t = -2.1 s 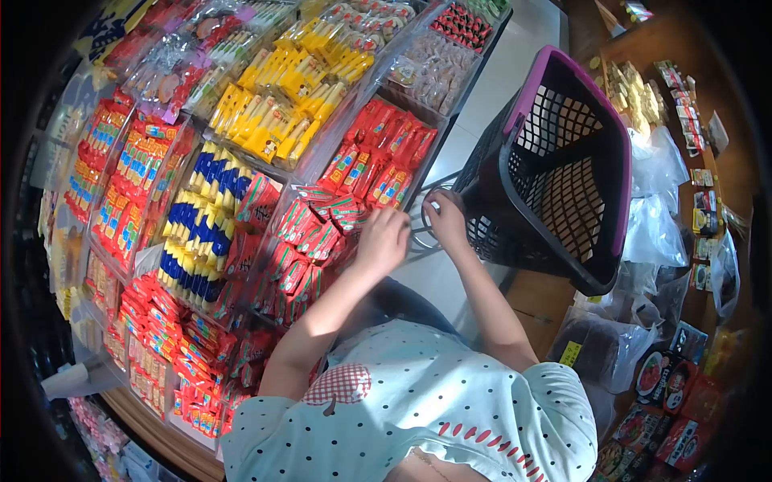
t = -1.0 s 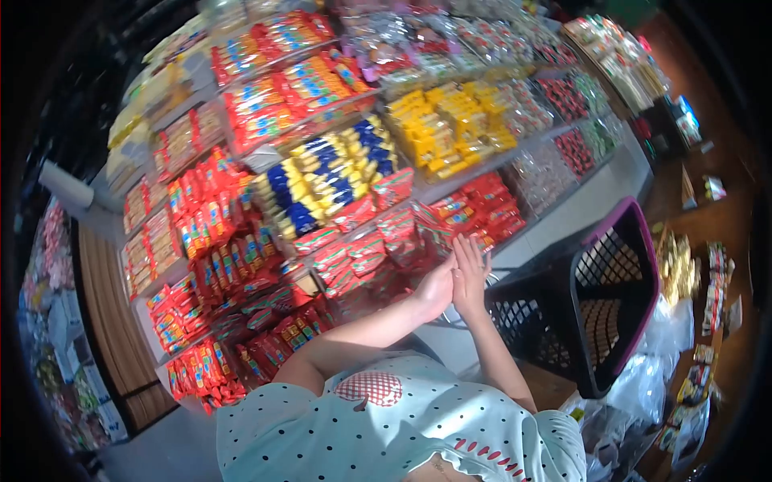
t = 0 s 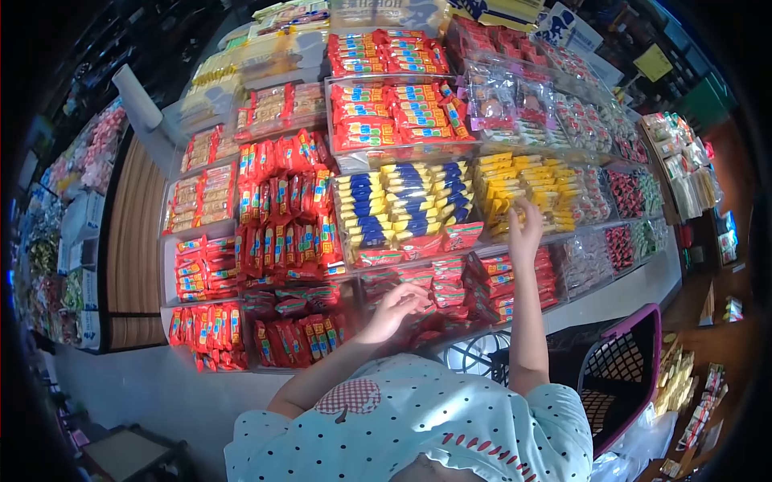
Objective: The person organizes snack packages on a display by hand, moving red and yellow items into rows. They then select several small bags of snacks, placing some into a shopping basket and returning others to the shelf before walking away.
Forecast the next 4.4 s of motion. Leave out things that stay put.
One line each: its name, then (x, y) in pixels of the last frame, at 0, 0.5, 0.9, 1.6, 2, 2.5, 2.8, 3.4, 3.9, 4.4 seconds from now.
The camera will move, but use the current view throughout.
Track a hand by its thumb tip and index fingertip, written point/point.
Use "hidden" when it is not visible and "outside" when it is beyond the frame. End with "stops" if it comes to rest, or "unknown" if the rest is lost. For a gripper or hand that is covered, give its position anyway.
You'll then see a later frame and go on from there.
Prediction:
bunch of red snack packets: (501, 272) (501, 272) (501, 272) (501, 272) (501, 272) (499, 272) (498, 273) (507, 269) (504, 271) (485, 275)
left hand: (416, 297)/(425, 292) (412, 335)/(419, 330) (427, 355)/(434, 351) (497, 362)/(501, 360) (522, 315)/(528, 303) (508, 317)/(513, 296) (512, 313)/(513, 296) (523, 292)/(519, 275) (520, 299)/(520, 274) (507, 306)/(507, 278)
right hand: (512, 210)/(518, 202) (499, 284)/(505, 276) (521, 312)/(529, 306) (537, 355)/(539, 350) (535, 341)/(538, 336) (536, 334)/(540, 328) (540, 327)/(543, 322) (514, 297)/(516, 283) (513, 296)/(515, 284) (513, 297)/(509, 289)

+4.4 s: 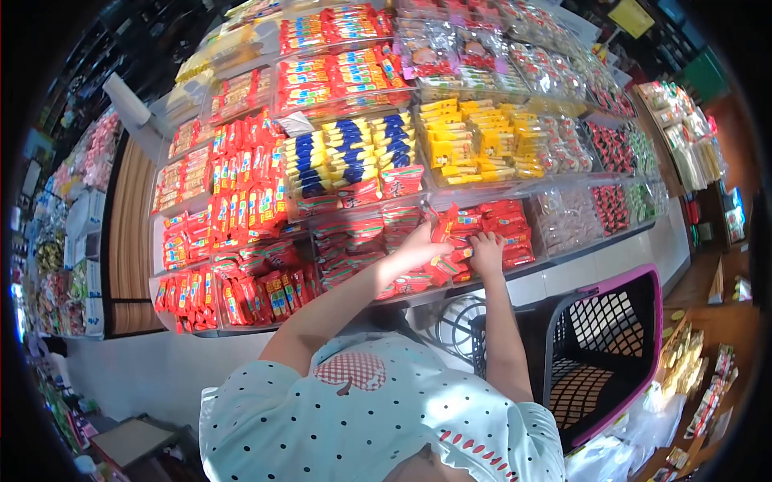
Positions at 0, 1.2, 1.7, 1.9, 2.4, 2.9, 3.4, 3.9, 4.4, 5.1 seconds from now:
bunch of red snack packets: (443, 227) (311, 68) (318, 73) (322, 64) stops
bunch of red snack packets: (473, 251) (357, 52) stops
bunch of red snack packets: hidden hidden hidden hidden hidden hidden hidden (496, 208) (479, 222) (485, 216)
left hand: (450, 250)/(452, 221) (301, 55)/(305, 50) (312, 68)/(304, 48) (318, 68)/(313, 50) (315, 68)/(313, 50) (306, 67)/(308, 51) (327, 48)/(327, 33) (484, 233)/(489, 224) (463, 237)/(474, 214) (480, 238)/(476, 207)
right hand: (476, 251)/(472, 242) (359, 48)/(350, 41) (340, 66)/(342, 44) (337, 63)/(345, 42) (336, 68)/(339, 50) (337, 61)/(339, 50) (381, 32)/(384, 22) (538, 232)/(542, 225) (506, 233)/(509, 224) (506, 238)/(508, 232)

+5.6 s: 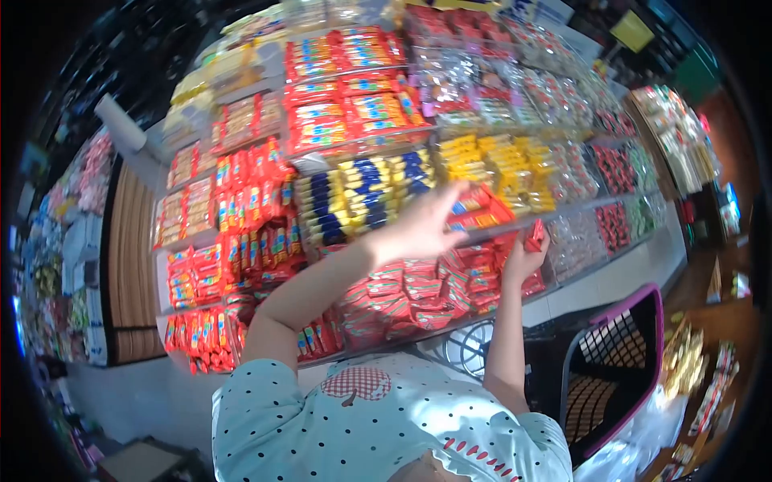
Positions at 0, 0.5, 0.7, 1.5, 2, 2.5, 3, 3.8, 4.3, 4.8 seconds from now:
bunch of red snack packets: (479, 208) (311, 98) stops
bunch of red snack packets: (534, 236) (366, 92) (363, 87) stops
left hand: (462, 236)/(464, 182) (311, 121)/(307, 87) (312, 124)/(318, 91) (328, 125)/(327, 100) (324, 119)/(324, 94) (322, 114)/(317, 93) (323, 114)/(321, 91) (330, 115)/(349, 101) (480, 215)/(490, 213) (510, 278)/(513, 268)
right hand: (521, 231)/(534, 225) (374, 102)/(366, 90) (375, 91)/(371, 82) (366, 113)/(365, 93) (352, 108)/(349, 97) (354, 112)/(359, 98) (351, 117)/(360, 93) (526, 305)/(536, 297) (509, 317)/(515, 311) (519, 296)/(524, 290)

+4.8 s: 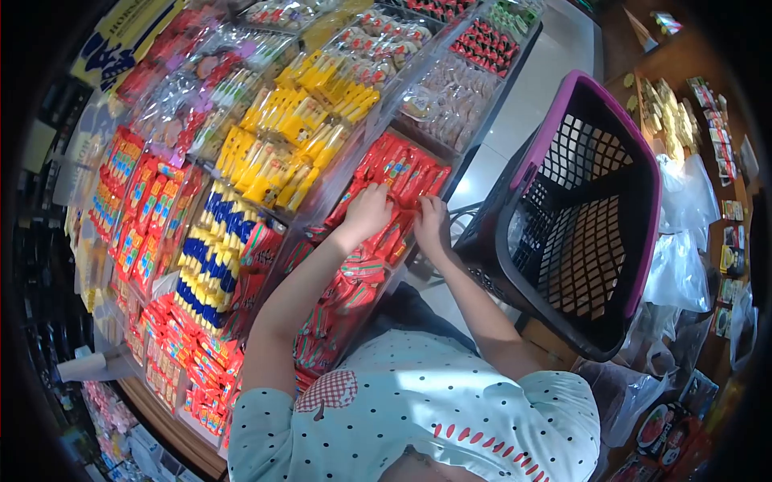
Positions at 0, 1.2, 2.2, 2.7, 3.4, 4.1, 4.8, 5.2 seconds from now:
bunch of red snack packets: (384, 159) (384, 159) (387, 155) (380, 161) (214, 273) (125, 272) (130, 274) (128, 278)
bunch of red snack packets: (425, 183) (436, 186) (429, 243) (441, 243) (331, 211) (150, 214) (155, 213) (159, 214)
left hand: (389, 205)/(385, 192) (414, 199)/(397, 164) (390, 173)/(379, 155) (392, 181)/(377, 162) (232, 281)/(208, 264) (140, 282)/(119, 265) (144, 273)/(128, 254) (144, 272)/(128, 258)
right hand: (418, 212)/(418, 201) (422, 211)/(438, 188) (412, 263)/(421, 237) (424, 263)/(435, 236) (308, 249)/(315, 216) (152, 218)/(133, 220) (152, 230)/(143, 217) (156, 247)/(143, 229)

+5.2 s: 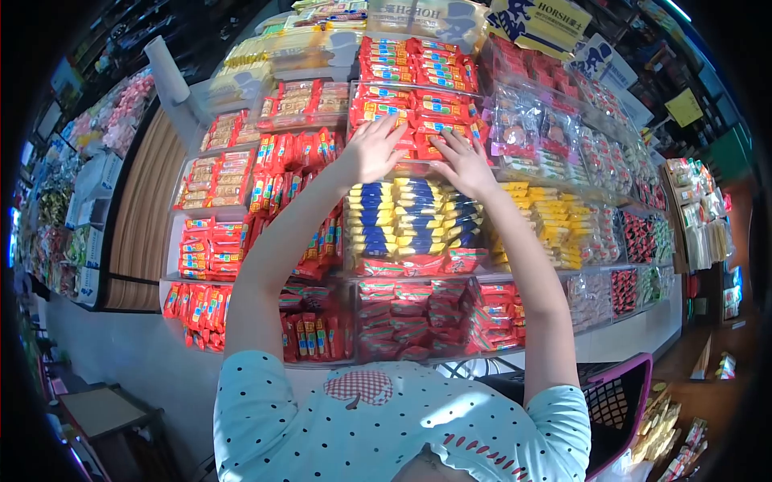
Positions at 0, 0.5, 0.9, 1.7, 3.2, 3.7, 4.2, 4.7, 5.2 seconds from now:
bunch of red snack packets: hidden hidden hidden (538, 312) (537, 309) (556, 302) (541, 291) (422, 188) (390, 151)
bunch of red snack packets: hidden hidden hidden (542, 333) (540, 330) (554, 310) (546, 284) (494, 262) (497, 241)
left hand: (397, 153)/(402, 127) (417, 177)/(425, 139) (507, 302)/(515, 298) (529, 312)/(536, 297) (529, 317)/(532, 302) (551, 318)/(557, 306) (538, 310)/(544, 291) (407, 206)/(417, 175) (372, 161)/(394, 143)
right hand: (434, 163)/(436, 137) (470, 206)/(480, 175) (551, 339)/(558, 334) (540, 335)/(552, 335) (535, 323)/(540, 324) (554, 314)/(562, 316) (543, 299)/(547, 289) (503, 266)/(502, 252) (501, 240)/(506, 228)

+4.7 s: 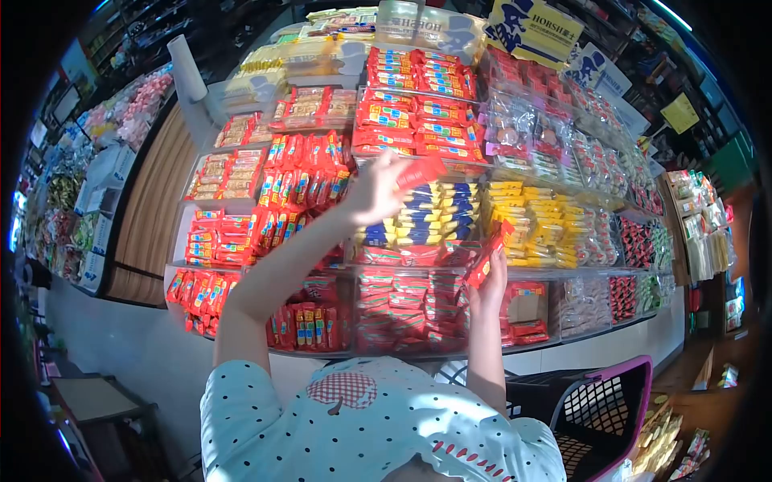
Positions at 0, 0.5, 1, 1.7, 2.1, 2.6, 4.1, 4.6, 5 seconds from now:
bunch of red snack packets: (417, 174) (391, 146) (390, 111) (389, 106) (395, 106) hidden hidden hidden hidden
bunch of red snack packets: (489, 254) (491, 235) (473, 116) (436, 110) (440, 110) (440, 110) hidden hidden hidden
left hand: (404, 191)/(413, 163) (375, 154)/(395, 139) (388, 118)/(396, 96) (399, 109)/(403, 86) (405, 106)/(401, 96) (402, 97)/(404, 80) (494, 302)/(504, 287) (489, 304)/(495, 284) (510, 308)/(511, 285)
right hand: (495, 252)/(494, 241) (493, 228)/(499, 219) (462, 120)/(481, 96) (435, 112)/(426, 91) (430, 109)/(438, 86) (545, 248)/(572, 231) (480, 337)/(495, 327) (485, 341)/(496, 334) (495, 347)/(497, 339)

